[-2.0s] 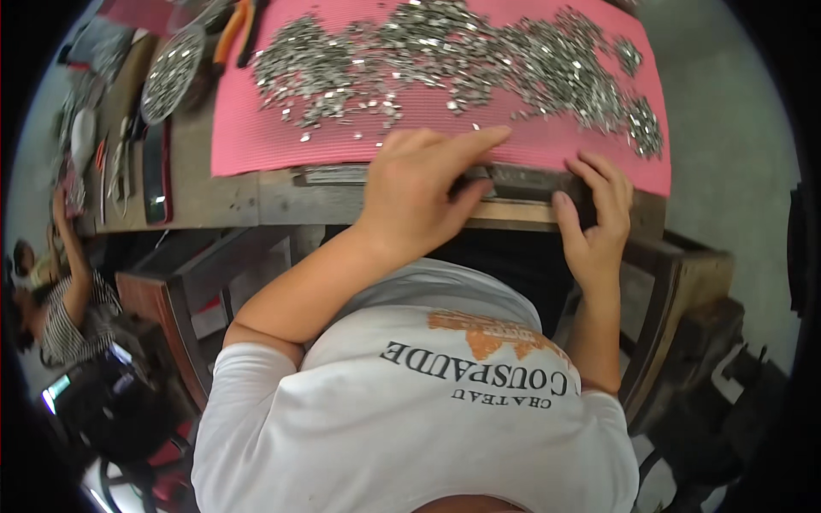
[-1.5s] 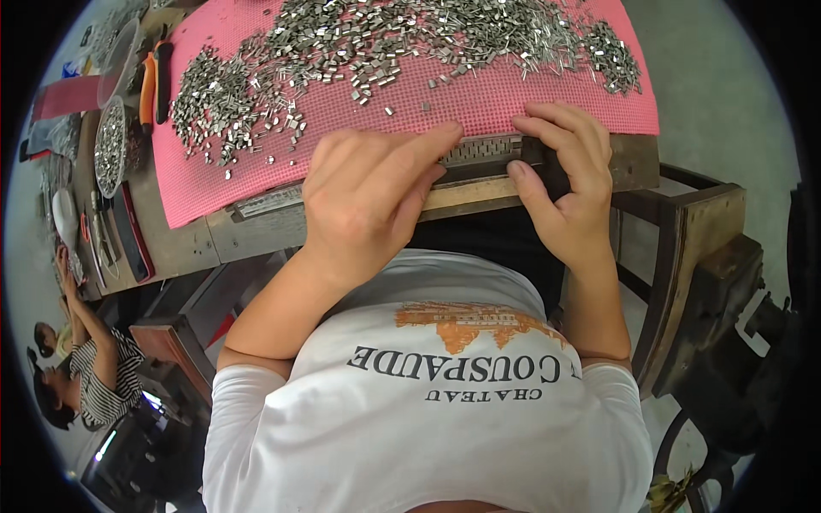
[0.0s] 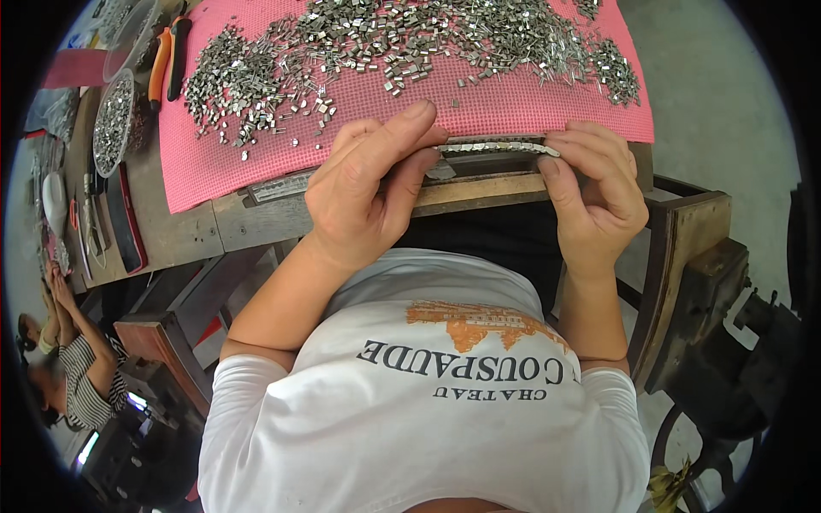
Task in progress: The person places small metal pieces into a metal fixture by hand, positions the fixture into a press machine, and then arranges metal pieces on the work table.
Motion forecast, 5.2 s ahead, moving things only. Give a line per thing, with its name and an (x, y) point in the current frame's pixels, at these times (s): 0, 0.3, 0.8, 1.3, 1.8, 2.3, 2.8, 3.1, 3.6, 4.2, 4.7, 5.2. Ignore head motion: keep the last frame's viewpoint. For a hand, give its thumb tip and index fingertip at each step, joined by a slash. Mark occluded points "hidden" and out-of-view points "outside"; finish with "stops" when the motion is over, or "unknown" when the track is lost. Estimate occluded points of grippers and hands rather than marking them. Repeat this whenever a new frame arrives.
metal link strip: (494, 147) (500, 144) (549, 26) outside hidden hidden hidden hidden hidden hidden hidden hidden
left hand: (426, 154)/(424, 106) (425, 158)/(421, 107) (444, 180)/(452, 140) (447, 186)/(467, 154) (531, 222)/(553, 187) (564, 274)/(578, 237) (590, 267)/(574, 249) (594, 278)/(596, 262) (601, 267)/(575, 245) (575, 189)/(562, 199) (446, 60)/(530, 96) outside/(545, 458)
right hand: (535, 160)/(547, 146) (539, 161)/(551, 148) (610, 13)/(600, 6) outside (533, 371)/(513, 339) (516, 435)/(466, 413) (527, 438)/(478, 425) (548, 433)/(503, 419) (519, 401)/(486, 381) (468, 356)/(453, 314) (457, 266)/(450, 243) (620, 414)/(597, 419)

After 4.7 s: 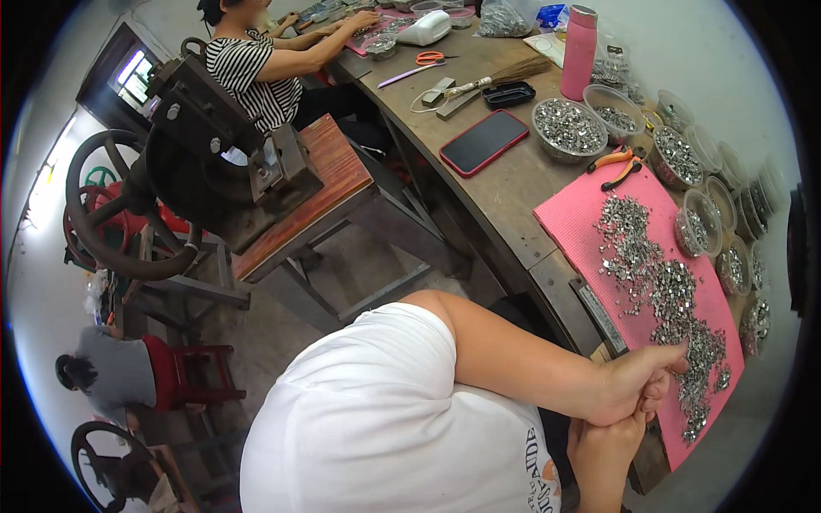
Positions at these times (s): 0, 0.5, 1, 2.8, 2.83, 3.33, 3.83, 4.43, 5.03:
pink thermos bottle: (579, 58) (579, 58) (579, 58) (591, 97) (600, 119) (633, 376) (607, 417) (594, 424) (609, 456)
pink thermos lid: (582, 18) hidden hidden (622, 22) (637, 53) (672, 410) (641, 452) (643, 471) (683, 511)
left hand: (682, 341)/(677, 379) (674, 408)/(646, 463) outside (635, 99)/(607, 48) (646, 143)/(625, 78) (615, 409)/(680, 365) (588, 443)/(655, 419) (565, 442)/(636, 435) (620, 480)/(672, 462)
right hand: (580, 411)/(592, 398) outside (595, 483)/(597, 447) (635, 433)/(700, 372) (638, 427)/(711, 359) (640, 414)/(700, 379) (608, 476)/(681, 408) (607, 501)/(627, 479) unknown

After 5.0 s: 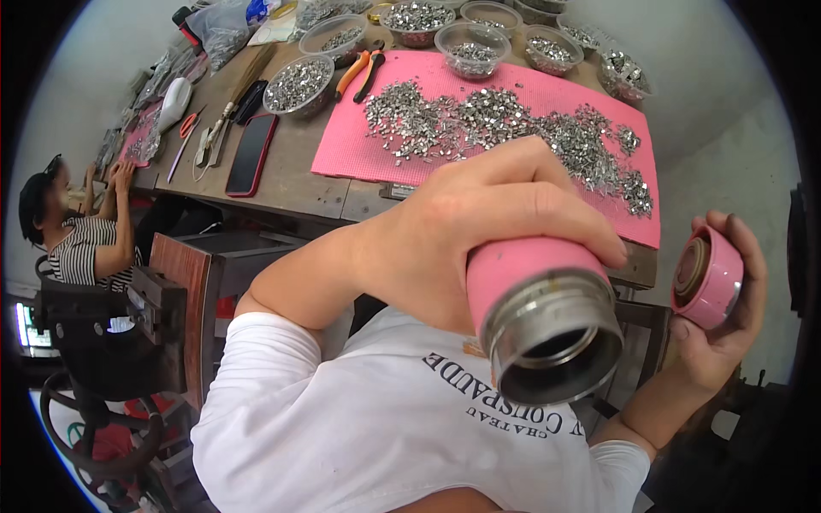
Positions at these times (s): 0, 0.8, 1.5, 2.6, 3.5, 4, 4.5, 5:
pink thermos bottle: (536, 301) (608, 291) (700, 229) (732, 209) (622, 308) (595, 266) (582, 164) (563, 119)
pink thermos lid: (707, 277) (699, 283) hidden hidden (713, 266) (677, 312) (648, 142) (620, 86)
left hand: (559, 320)/(605, 256) (706, 338)/(763, 363) unknown
right hand: (679, 321)/(735, 215) (668, 308)/(725, 228) (655, 296)/(708, 213) (659, 282)/(711, 210) (697, 307)/(726, 225) (634, 382)/(710, 219) (566, 415)/(729, 149) (663, 402)/(750, 209)

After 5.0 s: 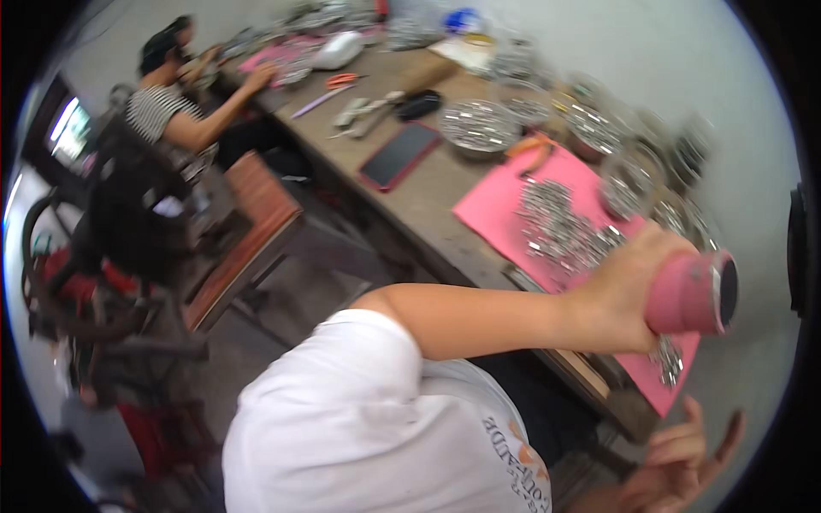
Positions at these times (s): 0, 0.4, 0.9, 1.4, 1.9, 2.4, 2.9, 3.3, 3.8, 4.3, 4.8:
pink thermos bottle: (662, 295) (607, 406) (609, 393) (633, 278) (472, 46) (482, 47) stops
pink thermos lid: (707, 292) (673, 421) (661, 410) (695, 253) hidden hidden hidden hidden hidden (501, 26) (501, 26)
left hand: (655, 339)/(692, 263) (574, 440)/(651, 401) (573, 424)/(649, 386) (631, 327)/(661, 229) (460, 3)/outside (486, 34)/(471, 12) (481, 46)/(469, 32) (454, 66)/(453, 45) (436, 87)/(431, 61) (422, 57)/(410, 44) (524, 177)/(541, 165)
right hand: (644, 498)/(738, 400) (671, 432)/(721, 349) (629, 448)/(682, 359) (683, 384)/(726, 333) (674, 415)/(691, 412) (664, 425)/(669, 424) (664, 426)/(666, 427) (663, 427)/(665, 428) (658, 429)/(662, 430) (655, 424)/(659, 423) (655, 416)/(658, 415)

